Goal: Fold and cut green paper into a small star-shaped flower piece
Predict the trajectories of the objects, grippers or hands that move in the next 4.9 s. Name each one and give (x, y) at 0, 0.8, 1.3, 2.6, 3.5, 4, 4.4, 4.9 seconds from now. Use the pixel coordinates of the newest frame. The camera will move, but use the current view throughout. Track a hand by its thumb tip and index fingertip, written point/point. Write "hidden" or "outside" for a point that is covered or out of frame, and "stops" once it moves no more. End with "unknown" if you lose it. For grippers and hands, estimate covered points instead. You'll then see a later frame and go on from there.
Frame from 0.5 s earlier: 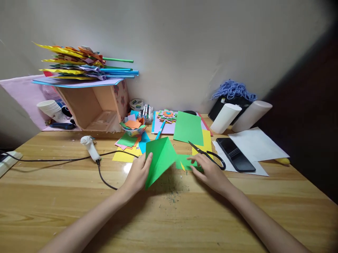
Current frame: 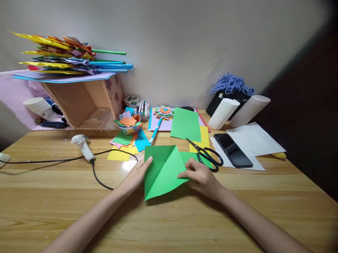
creased green paper square: (162, 169) (168, 158) (167, 180) (167, 163) (162, 173) (162, 177) stops
left hand: (161, 159)/(166, 159) (162, 161)/(169, 158) (159, 166)/(162, 163) (178, 175)/(171, 152) (170, 169)/(173, 169) (167, 165)/(169, 166) (167, 166)/(170, 170) (168, 165)/(170, 171)
right hand: (195, 178)/(185, 179) (194, 168)/(200, 172) (204, 181)/(200, 188) (188, 167)/(198, 170) (187, 162)/(194, 163) (185, 166)/(194, 168) (185, 166)/(190, 169) (186, 167)/(192, 165)

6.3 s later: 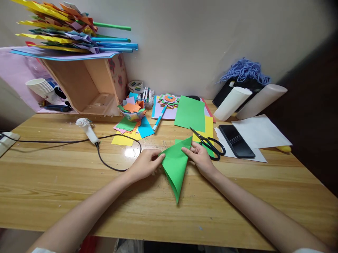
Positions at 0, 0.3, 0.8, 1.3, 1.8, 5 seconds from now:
creased green paper square: (176, 164) (176, 165) (179, 168) (177, 157) (174, 150) (169, 161)
left hand: (174, 157)/(167, 167) (174, 158)/(169, 169) (176, 161)/(169, 172) (172, 153)/(169, 165) (168, 148)/(166, 158) unknown
right hand: (191, 149)/(190, 145) (193, 148)/(193, 145) (200, 141)/(196, 143) (188, 153)/(188, 158) (184, 162)/(185, 167) unknown

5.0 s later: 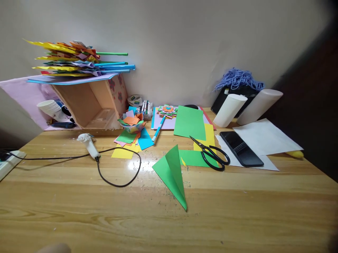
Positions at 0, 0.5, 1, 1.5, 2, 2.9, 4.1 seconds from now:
creased green paper square: (172, 174) (172, 174) (173, 173) (173, 172) (175, 172) (179, 172) (184, 182)

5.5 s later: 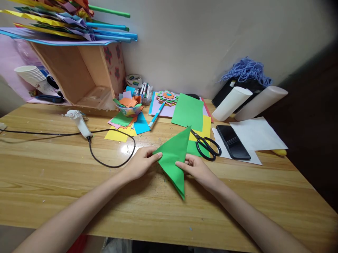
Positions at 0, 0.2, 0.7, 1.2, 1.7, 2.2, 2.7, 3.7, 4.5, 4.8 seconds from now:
creased green paper square: (175, 157) (174, 154) (170, 147) (172, 150) (175, 157) (174, 149) (175, 148) (174, 150) (171, 151) (175, 147)
left hand: (171, 155)/(169, 164) (170, 155)/(164, 165) (166, 149)/(160, 160) (167, 150)/(159, 160) (173, 157)/(168, 162) (182, 170)/(177, 176) (182, 168)/(178, 174) (174, 164)/(169, 169) (171, 165)/(170, 167) (164, 152)/(161, 155)
right hand: (183, 165)/(180, 163) (184, 164)/(182, 161) (183, 171)/(189, 174) (188, 191)/(191, 184) (183, 165)/(186, 178) (190, 152)/(191, 170) (179, 171)/(178, 171) (198, 155)/(197, 155) (184, 166)/(188, 171) (189, 162)/(193, 167)

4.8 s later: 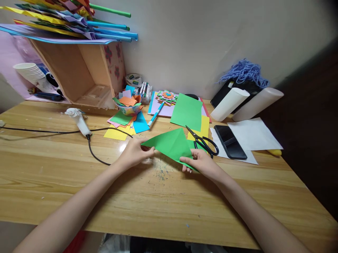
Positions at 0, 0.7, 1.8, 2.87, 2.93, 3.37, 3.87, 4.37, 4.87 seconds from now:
creased green paper square: (173, 145) (175, 145) (172, 152) (169, 149) (169, 149) (169, 147) (169, 152) (169, 153) (167, 164)
left hand: (162, 151)/(160, 154) (161, 146)/(159, 136) (162, 159)/(170, 162) (162, 153)/(156, 156) (162, 152)/(156, 154) (164, 149)/(157, 139) (167, 151)/(164, 151) (166, 149)/(155, 157) (168, 159)/(159, 166)
right hand: (187, 161)/(191, 166) (189, 158)/(190, 164) (189, 159)/(188, 146) (191, 150)/(200, 158) (191, 151)/(199, 157) (192, 150)/(199, 146) (191, 151)/(191, 151) (191, 151)/(198, 157) (186, 158)/(197, 163)

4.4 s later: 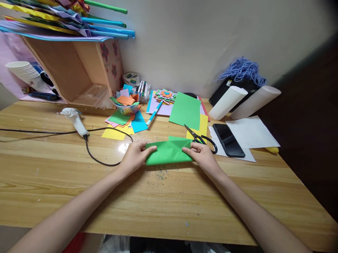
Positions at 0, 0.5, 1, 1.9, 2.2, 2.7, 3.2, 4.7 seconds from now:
creased green paper square: (168, 153) (166, 164) (166, 166) (166, 169) (163, 173) (164, 172) (163, 172) (169, 160)
left hand: (164, 149)/(154, 156) (167, 159)/(158, 165) (171, 159)/(161, 167) (171, 162)/(160, 169) (173, 163)/(163, 172) (172, 164)/(165, 171) (173, 163)/(165, 170) (172, 153)/(168, 163)
right hand: (190, 150)/(197, 156) (185, 157)/(196, 162) (186, 155)/(198, 162) (187, 156)/(194, 165) (184, 159)/(188, 167) (185, 158)/(190, 166) (184, 158)/(188, 166) (180, 157)/(180, 167)

